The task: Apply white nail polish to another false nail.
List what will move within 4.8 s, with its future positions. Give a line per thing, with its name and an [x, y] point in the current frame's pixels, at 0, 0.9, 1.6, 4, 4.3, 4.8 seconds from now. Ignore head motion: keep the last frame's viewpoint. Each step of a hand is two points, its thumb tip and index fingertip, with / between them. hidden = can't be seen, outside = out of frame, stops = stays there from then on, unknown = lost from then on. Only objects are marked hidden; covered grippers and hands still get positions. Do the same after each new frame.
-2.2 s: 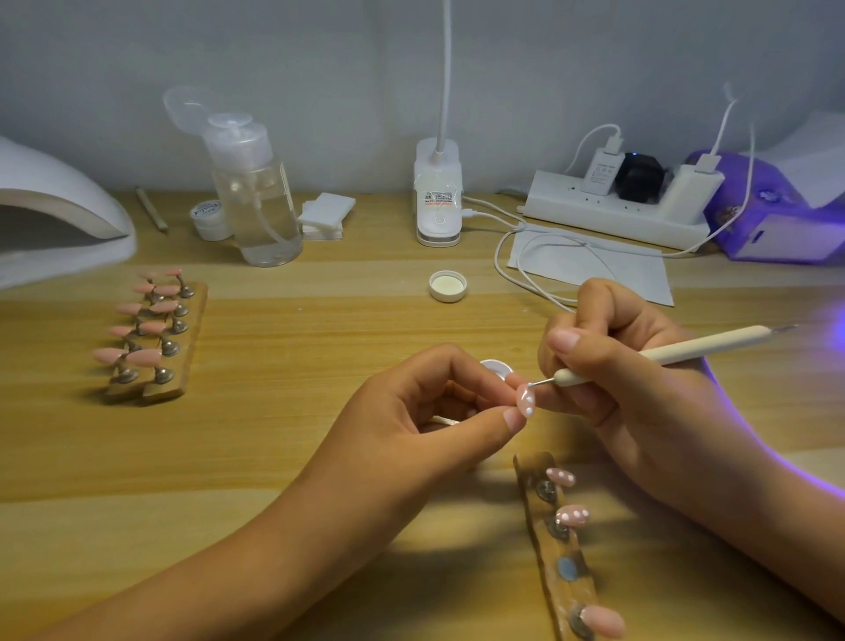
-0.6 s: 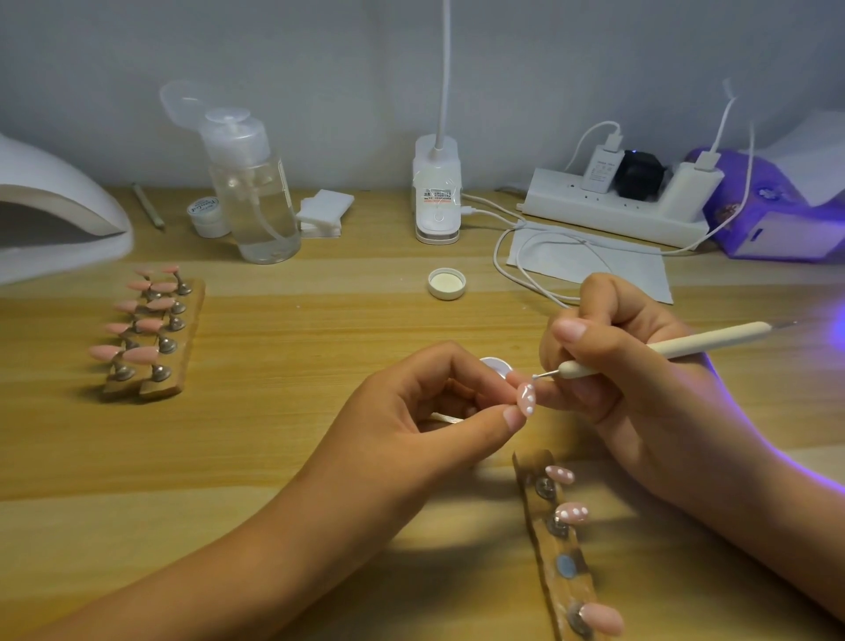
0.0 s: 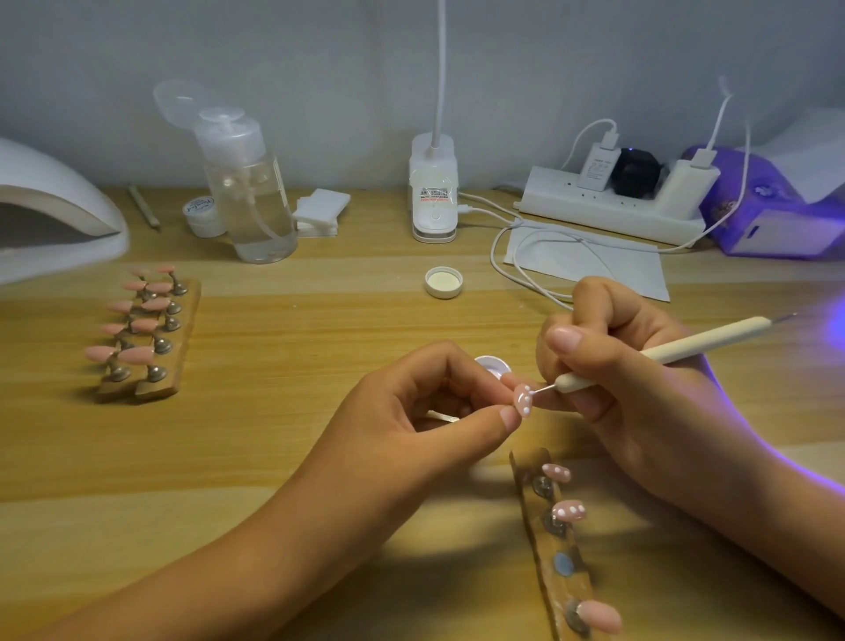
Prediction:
cream dotting tool: [664, 354] [661, 354] [660, 356] [659, 336] [635, 309] [570, 313]
pink false nail on metal stand: [523, 399] [521, 399] [522, 399] [580, 561] stops
pink false nail on metal stand: [598, 616] [598, 616] [598, 616] [612, 637] [598, 539] [446, 312]
left hand: [532, 425]/[519, 420] [528, 425]/[517, 417] [533, 427]/[517, 420] [594, 598]/[594, 599] [594, 537]/[616, 534] [466, 353]/[449, 339]
right hand: [553, 336]/[602, 363] [552, 341]/[599, 362] [551, 343]/[595, 369] [546, 305]/[555, 315] [546, 304]/[517, 307] [501, 336]/[492, 365]

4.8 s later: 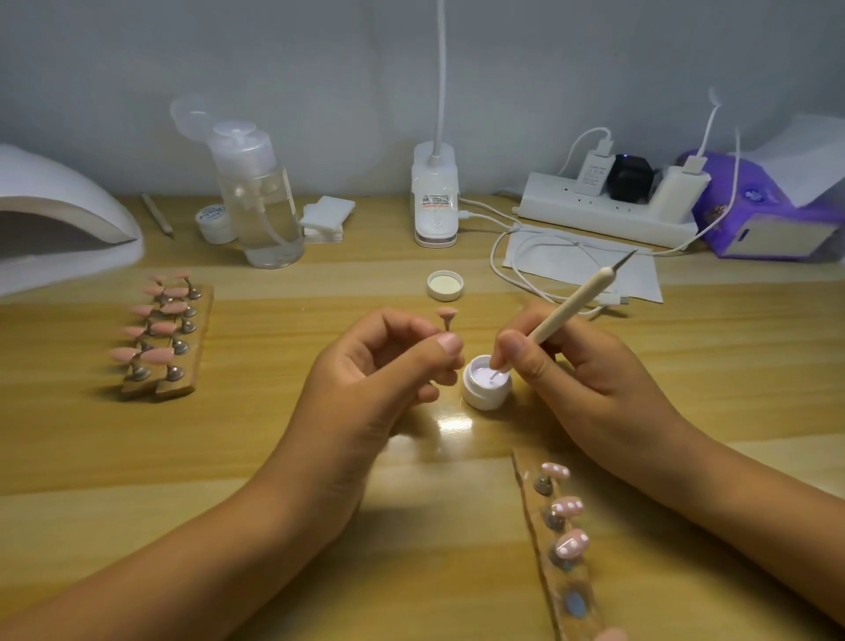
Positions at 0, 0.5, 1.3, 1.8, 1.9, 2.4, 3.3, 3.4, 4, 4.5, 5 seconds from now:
cream dotting tool: [562, 315] [573, 307] [643, 344] [635, 349] [635, 347] [632, 349] [562, 309] [551, 312] [662, 329] [639, 344] [633, 346]
pink false nail on metal stand: [446, 315] [450, 317] [502, 363] [503, 366] [503, 366] [503, 366] [461, 326] [462, 325] [497, 366] [503, 371] [503, 373]
left hand: [465, 352]/[449, 339] [453, 347]/[454, 332] [497, 387]/[502, 372] [498, 391]/[504, 376] [498, 391]/[504, 376] [499, 392]/[502, 378] [461, 346]/[470, 339] [473, 345]/[471, 338] [499, 385]/[504, 370] [503, 398]/[507, 385] [514, 399]/[510, 388]
right hand: [499, 336]/[490, 364] [509, 323]/[494, 341] [557, 324]/[598, 347] [528, 343]/[586, 349] [535, 338]/[591, 346] [530, 340]/[584, 349] [505, 343]/[489, 345] [499, 347]/[486, 350] [572, 301]/[610, 323] [535, 329]/[593, 349] [542, 333]/[586, 348]

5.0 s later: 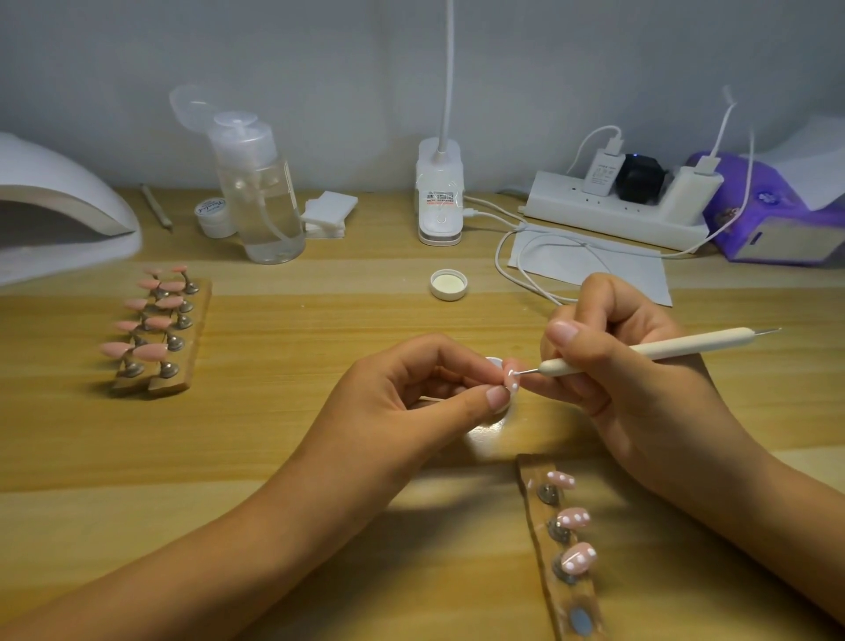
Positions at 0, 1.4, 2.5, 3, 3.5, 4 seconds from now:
cream dotting tool: [648, 352] [603, 310] [658, 351] stops
pink false nail on metal stand: [510, 377] [475, 337] [516, 382] stops
left hand: [520, 404]/[516, 393] [479, 360]/[488, 347] [515, 408]/[522, 394] stops
right hand: [552, 335]/[598, 352] [525, 322]/[512, 353] [563, 336]/[599, 354] [551, 341]/[597, 354] [546, 345]/[592, 355] [557, 333]/[591, 350]

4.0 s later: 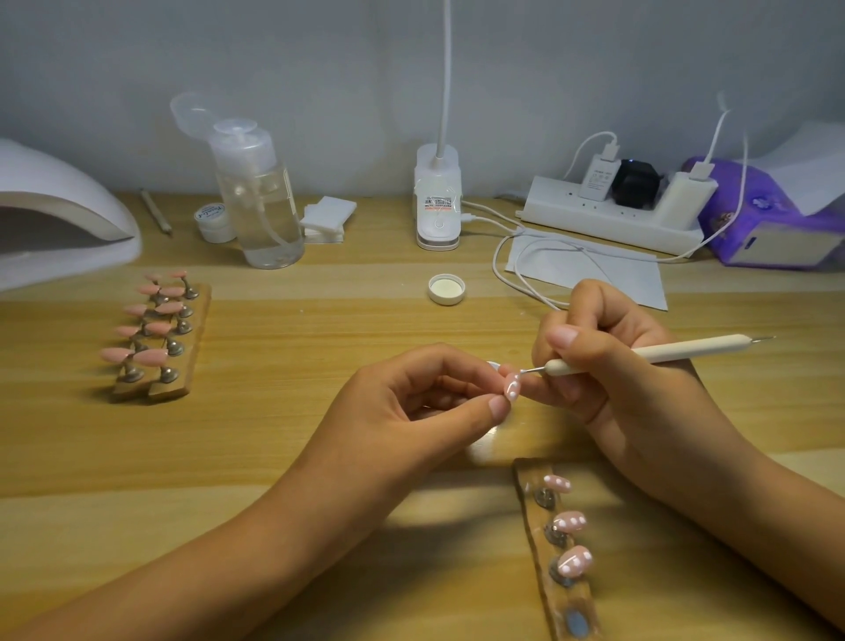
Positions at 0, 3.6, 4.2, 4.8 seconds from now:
cream dotting tool: [648, 354] [587, 317] [593, 308] [560, 324]
pink false nail on metal stand: [511, 386] [643, 585] [648, 595] [654, 607]
pink false nail on metal stand: hidden [675, 634] [658, 612] [443, 315]
wooden strip holder with polka-dot nails: [561, 570] [605, 573] [594, 565] [594, 565]
left hand: [508, 413]/[516, 399] [648, 628]/[666, 614] [647, 570]/[655, 588] [459, 350]/[453, 318]
right hand: [553, 339]/[587, 355] [518, 330]/[503, 332] [532, 328]/[520, 340] [510, 345]/[496, 362]

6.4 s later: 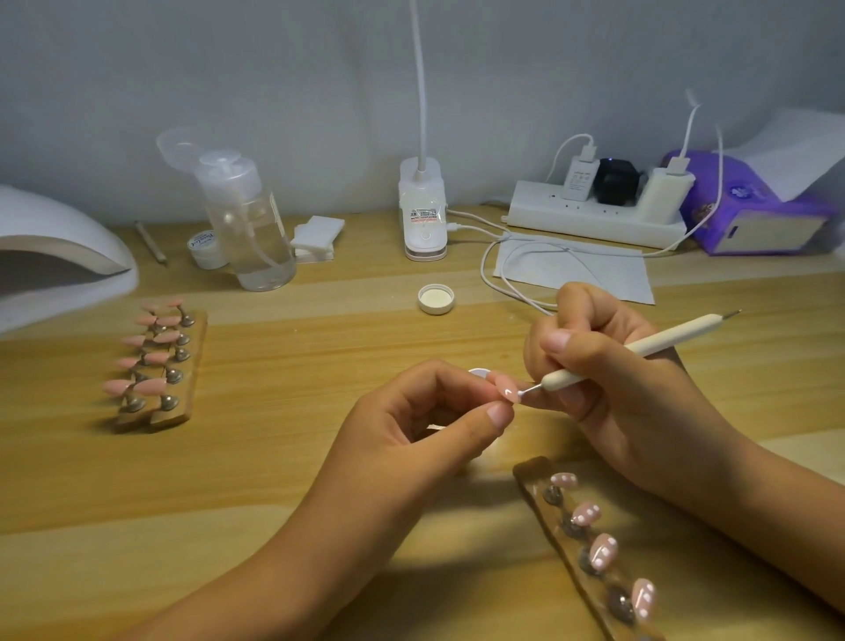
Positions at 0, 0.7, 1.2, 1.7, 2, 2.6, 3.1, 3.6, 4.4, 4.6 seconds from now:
cream dotting tool: [631, 352] [628, 352] [627, 350] [594, 296] [552, 322] [632, 343] [624, 344] [621, 346] stops
pink false nail on metal stand: [507, 390] [507, 390] [507, 392] [437, 337] [431, 335] [459, 355] [507, 391] stops
left hand: [514, 417]/[513, 419] [513, 417]/[513, 417] [511, 417]/[514, 419] [447, 363]/[455, 339] [443, 358]/[451, 336] [475, 389]/[478, 366] [516, 421]/[521, 415] [518, 421]/[519, 417] [513, 421]/[516, 422] [520, 421]/[520, 417]
right hand: [545, 342]/[584, 357] [545, 346]/[587, 361] [535, 340]/[585, 358] [514, 331]/[504, 331] [494, 361]/[480, 362] [536, 329]/[561, 324] [543, 318]/[591, 355] [541, 324]/[590, 356] stops

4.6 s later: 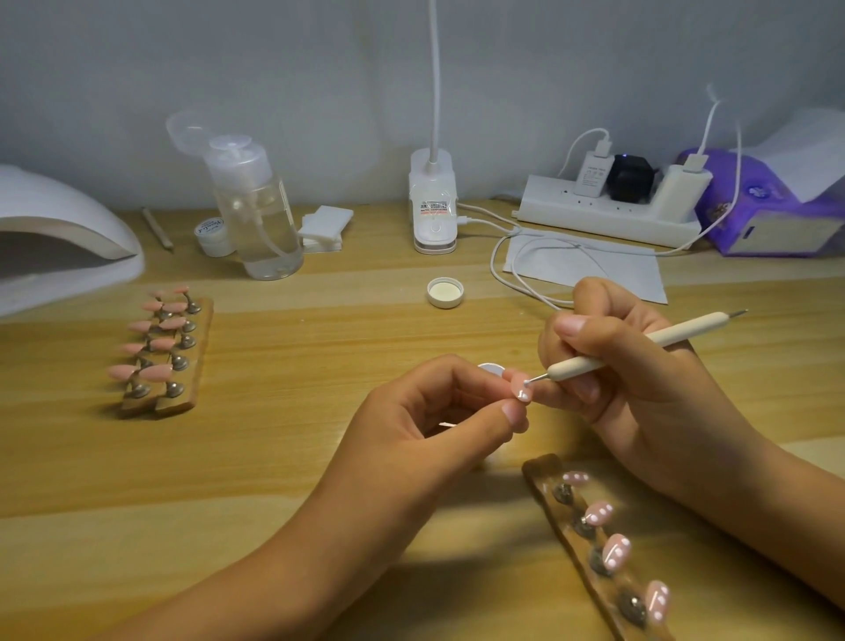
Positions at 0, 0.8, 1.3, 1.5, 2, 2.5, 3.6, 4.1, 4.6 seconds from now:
cream dotting tool: [638, 345] [581, 306] [553, 319] [599, 283] [656, 334] [639, 336] stops
pink false nail on metal stand: [522, 389] [431, 324] [449, 333] [452, 336] [524, 395] stops
left hand: [535, 416]/[534, 413] [441, 347]/[456, 327] [455, 361]/[468, 329] [468, 365]/[468, 333] [531, 413]/[527, 415] [528, 419]/[531, 419] [528, 419]/[533, 420] stops
right hand: [555, 322]/[602, 352] [528, 336]/[509, 330] [509, 351]/[494, 349] [540, 312]/[529, 310] [565, 322]/[599, 329] [559, 318]/[599, 348] [549, 322]/[597, 349] [547, 320]/[597, 348] [541, 329]/[596, 347]

